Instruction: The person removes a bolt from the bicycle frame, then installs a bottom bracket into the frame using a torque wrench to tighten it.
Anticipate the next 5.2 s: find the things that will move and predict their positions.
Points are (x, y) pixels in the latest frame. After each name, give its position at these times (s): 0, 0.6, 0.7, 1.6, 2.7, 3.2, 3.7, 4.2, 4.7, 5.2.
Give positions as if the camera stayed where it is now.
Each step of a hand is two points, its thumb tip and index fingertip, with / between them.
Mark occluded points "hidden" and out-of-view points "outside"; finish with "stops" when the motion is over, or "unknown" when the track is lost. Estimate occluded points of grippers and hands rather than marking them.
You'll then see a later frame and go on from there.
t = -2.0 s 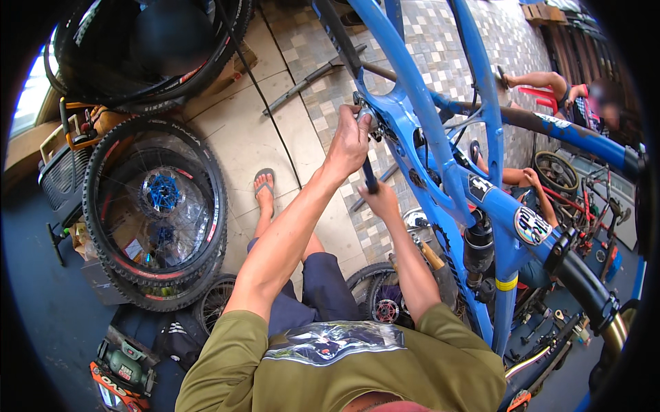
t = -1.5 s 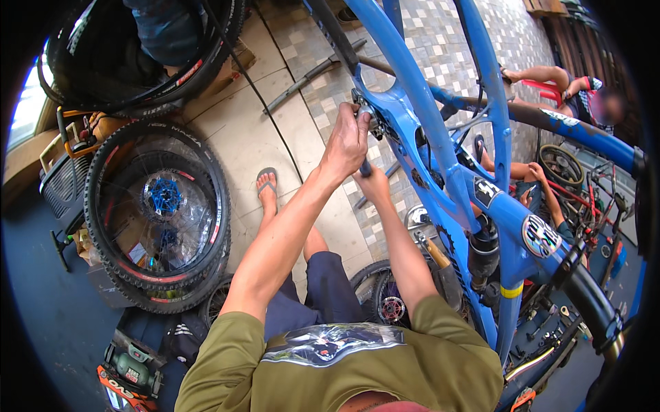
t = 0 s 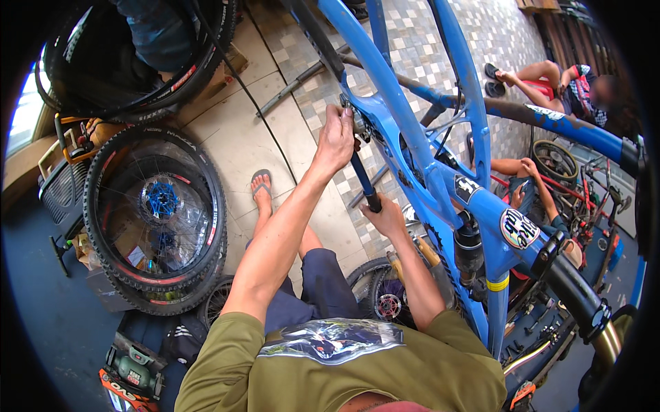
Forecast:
blue and black torque wrench with socket: (360, 169) (351, 163) (354, 164) (356, 166) (256, 180) (176, 225) (54, 276) hidden (89, 376) hidden
left hand: (347, 107)/(344, 117) (350, 111)/(344, 114) (350, 112)/(345, 116) (341, 107)/(346, 118) (199, 110)/(223, 130) unknown
right hand: (361, 207)/(371, 200) (342, 173)/(346, 173) (347, 177)/(350, 177) (356, 193)/(359, 192) (292, 246)/(301, 211) (266, 303)/(268, 270) (260, 293)/(288, 290) (184, 367)/(197, 325) (189, 375)/(196, 338) outside/(184, 396)

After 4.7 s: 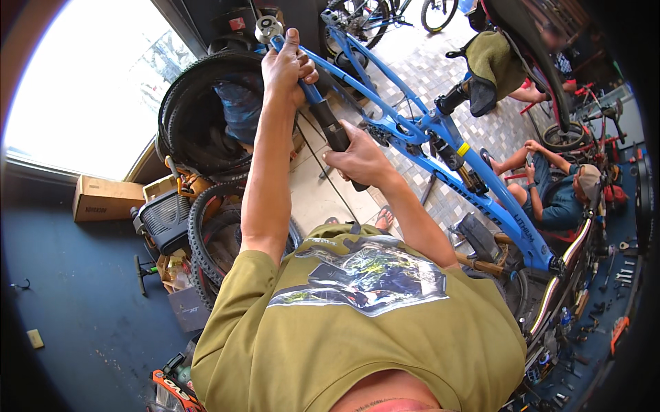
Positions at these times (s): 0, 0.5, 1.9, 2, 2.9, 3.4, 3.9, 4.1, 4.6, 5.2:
blue and black torque wrench with socket: (317, 105) (315, 112) (317, 104) (313, 99) (307, 100) (308, 104) (310, 104) (309, 100) (309, 94) (319, 114)
left hand: (291, 30)/(295, 47) (274, 33)/(295, 55) (282, 19)/(302, 47) (277, 22)/(294, 51) (264, 27)/(275, 55) (270, 31)/(279, 57) (275, 31)/(283, 57) (276, 26)/(282, 52) (275, 22)/(282, 45) (281, 31)/(290, 65)
right hand: (324, 157)/(331, 140) (322, 165)/(321, 157) (328, 173)/(335, 155) (329, 155)/(348, 143) (327, 159)/(337, 150) (329, 161)/(336, 150) (331, 164)/(333, 151) (332, 160)/(340, 139) (340, 156)/(354, 136) (354, 206)/(337, 194)

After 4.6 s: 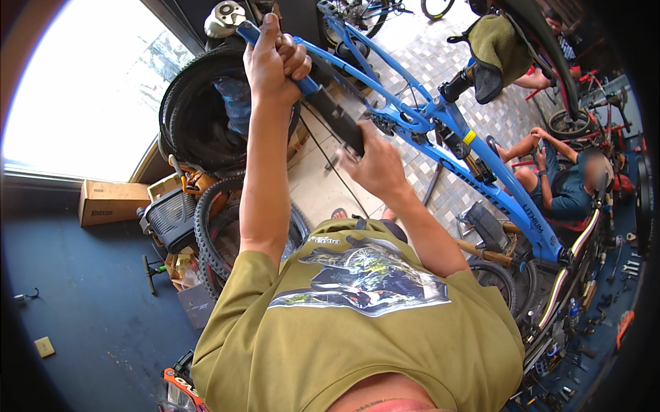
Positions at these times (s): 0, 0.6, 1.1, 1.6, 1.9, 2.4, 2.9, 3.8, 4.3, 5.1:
blue and black torque wrench with socket: (306, 85) (317, 106) (327, 93) (329, 100) (331, 99) (345, 101) (340, 101) (339, 114) (338, 116) (343, 128)
left hand: (266, 14)/(275, 37) (271, 23)/(283, 57) (293, 20)/(301, 50) (283, 13)/(297, 41) (291, 12)/(304, 39) (323, 15)/(326, 50) (300, 19)/(301, 45) (310, 29)/(314, 51) (310, 36)/(323, 59) (310, 57)/(325, 79)
right hand: (343, 147)/(355, 126) (358, 199)/(340, 187) (360, 153)/(369, 137) (356, 200)/(341, 187) (358, 195)/(344, 182) (361, 156)/(372, 135) (368, 141)/(384, 120) (345, 186)/(343, 170) (341, 199)/(345, 185) (343, 194)/(342, 182)

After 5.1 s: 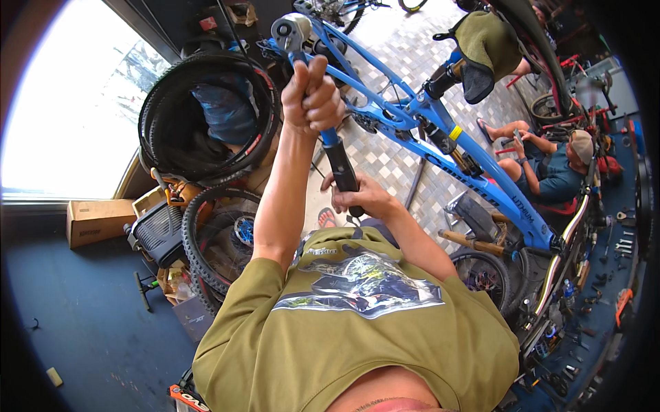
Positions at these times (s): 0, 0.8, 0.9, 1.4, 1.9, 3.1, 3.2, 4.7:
blue and black torque wrench with socket: (328, 135) (383, 163) (382, 159) (378, 158) (377, 157) (375, 155) (375, 155) (378, 160)
left hand: (291, 63)/(307, 86) (370, 137)/(361, 134) (370, 134)/(360, 131) stops
right hand: (331, 201)/(329, 188) (398, 195)/(404, 191) (396, 190)/(401, 187) (384, 182)/(386, 178) (376, 177)/(380, 172) (374, 173)/(377, 171) (373, 173)/(376, 172) (380, 180)/(383, 181)

